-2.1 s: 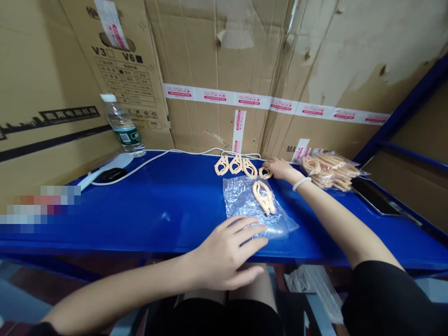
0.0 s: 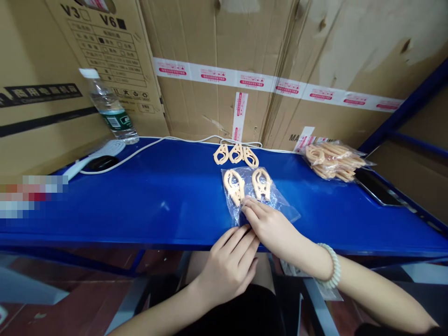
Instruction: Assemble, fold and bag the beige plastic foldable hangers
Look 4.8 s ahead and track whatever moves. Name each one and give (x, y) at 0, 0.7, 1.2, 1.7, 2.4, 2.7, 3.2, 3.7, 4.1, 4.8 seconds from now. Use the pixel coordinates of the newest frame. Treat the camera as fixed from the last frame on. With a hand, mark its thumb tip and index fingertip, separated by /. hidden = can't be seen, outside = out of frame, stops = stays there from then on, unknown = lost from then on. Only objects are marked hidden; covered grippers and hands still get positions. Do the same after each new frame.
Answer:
beige foldable hanger: (251, 158) (251, 158) (262, 160) (286, 167) (262, 184) stops
beige foldable hanger: (236, 154) (236, 154) (236, 154) (236, 154) (236, 154) (236, 154) (236, 154) (259, 161) (286, 205) (233, 184)
left hand: (255, 257)/(262, 238) (253, 252)/(260, 234) (240, 230)/(248, 220) (237, 223)/(247, 215) (236, 224)/(247, 202) (237, 224)/(248, 203) (236, 224)/(243, 213) (230, 221)/(241, 212) (230, 222)/(242, 207) (230, 221)/(240, 203)
right hand: (249, 217)/(239, 209) (268, 156)/(256, 152) (270, 160)/(262, 156) (307, 165)/(301, 163) (268, 203)/(268, 209) (261, 201)/(266, 205) (245, 152)/(231, 145) (272, 158)/(266, 156) (308, 213)/(315, 212) (246, 218)/(235, 211)

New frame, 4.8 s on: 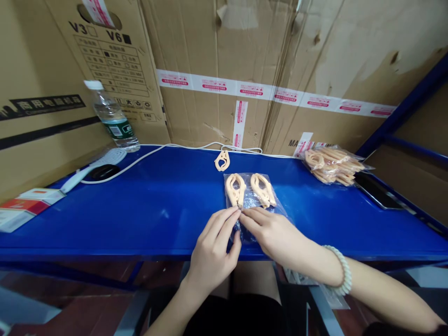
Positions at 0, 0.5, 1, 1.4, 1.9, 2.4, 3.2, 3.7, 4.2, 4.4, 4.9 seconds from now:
clear plastic bag: (253, 202) (257, 209) (257, 209) (256, 209) (250, 207) (256, 211) (255, 227) (253, 225) (251, 225) (251, 229) (261, 258)
beige foldable hanger: (263, 190) (263, 190) (263, 190) (263, 190) (263, 190) (263, 190) (270, 223) (269, 221) (268, 220) (268, 224) (277, 249)
beige foldable hanger: (236, 191) (236, 190) (236, 190) (236, 190) (236, 190) (236, 190) (232, 223) (233, 224) (234, 223) (232, 228) (234, 253)
beige foldable hanger: (223, 161) (223, 161) (234, 163) (292, 220) (258, 189) (258, 191) (258, 224) (257, 220) (257, 219) (257, 224) (265, 248)
left hand: (235, 230)/(245, 211) (237, 228)/(245, 214) (235, 228)/(245, 215) (235, 230)/(245, 210) (234, 229)/(246, 209) (224, 228)/(236, 221) (219, 234)/(228, 228) (216, 247)/(230, 241) (223, 253)/(229, 248) (218, 256)/(227, 255) (222, 281)/(228, 280)
right hand: (251, 226)/(240, 219) (237, 153)/(224, 152) (248, 161)/(243, 160) (317, 229)/(312, 218) (259, 210)/(257, 210) (293, 223)/(283, 222) (292, 233)/(299, 225) (284, 240)/(279, 232) (278, 252)/(277, 229) (284, 256)/(280, 238) (303, 266)/(297, 264)

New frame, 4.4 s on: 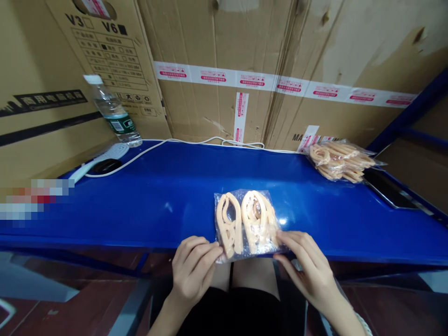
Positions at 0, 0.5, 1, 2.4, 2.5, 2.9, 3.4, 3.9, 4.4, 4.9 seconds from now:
clear plastic bag: (247, 225) (254, 255) (321, 221) (343, 153) (346, 151) (346, 148) stops
beige foldable hanger: (267, 220) (274, 247) hidden hidden hidden hidden hidden hidden hidden hidden
beige foldable hanger: (229, 223) (228, 248) (294, 225) hidden hidden hidden hidden hidden hidden hidden
beige foldable hanger: (254, 220) (259, 245) (335, 217) hidden hidden hidden hidden hidden hidden hidden
left hand: (213, 251)/(222, 250) (212, 277)/(218, 276) (277, 205)/(278, 214) unknown
right hand: (282, 253)/(277, 235) (301, 265)/(292, 263) (361, 196)/(358, 205) (363, 130)/(371, 135) (375, 122)/(377, 128) (349, 115)/(336, 118) (286, 166)/(282, 167) (280, 174)/(277, 176) stops

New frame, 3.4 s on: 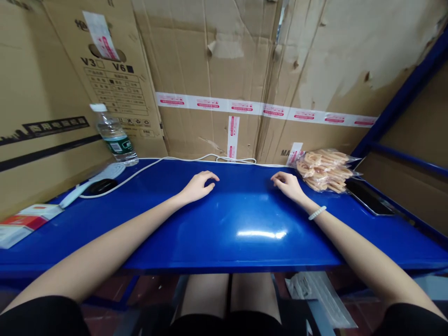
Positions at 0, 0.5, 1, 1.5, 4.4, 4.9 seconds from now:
left hand: (214, 185)/(219, 183) (216, 197)/(223, 188) (215, 201)/(226, 192) (215, 201)/(228, 192) (235, 192)/(249, 185) (307, 160)/(305, 161)
right hand: (274, 179)/(271, 180) (270, 186)/(267, 189) stops

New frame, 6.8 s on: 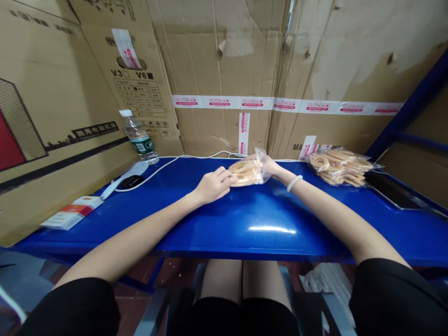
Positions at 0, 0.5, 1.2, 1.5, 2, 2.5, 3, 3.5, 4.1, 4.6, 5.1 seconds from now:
clear plastic bag: (248, 170) (250, 187) (249, 187) (255, 184) (259, 182) (257, 178) (253, 173) (225, 158) (198, 145) (189, 167) (189, 167)
beige foldable hanger: (244, 177) (245, 197) (240, 196) (243, 190) (248, 186) (253, 185) (255, 183) (263, 190) (274, 200) (274, 200) (271, 190)
beige foldable hanger: (245, 167) (246, 180) (245, 179) (248, 175) (263, 175) (266, 174) (300, 194) (300, 194) (300, 194) (300, 194) (288, 183)
left hand: (229, 185)/(235, 181) (229, 182)/(228, 181) (227, 179)/(225, 180) (232, 178)/(231, 172) (236, 166)/(247, 161) (240, 155)/(253, 150) (235, 146)/(251, 140) unknown

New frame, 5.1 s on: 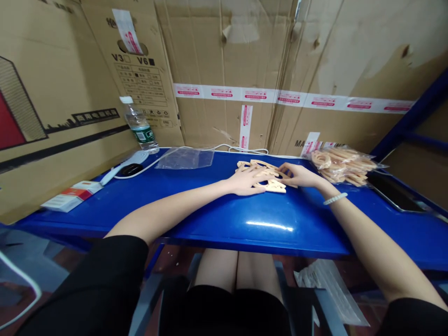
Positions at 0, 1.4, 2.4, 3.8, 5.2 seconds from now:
beige foldable hanger: (270, 186) (252, 163) stops
beige foldable hanger: (287, 177) (279, 159) (244, 160) (253, 173) (253, 181)
left hand: (266, 189)/(274, 177) (243, 182)/(248, 181) (242, 168)/(237, 170) (255, 188)/(258, 190) (255, 187)/(252, 197)
right hand: (279, 181)/(277, 173) (285, 164)/(285, 159) (267, 176)/(268, 178) (261, 184)/(258, 185) (263, 187)/(265, 196)

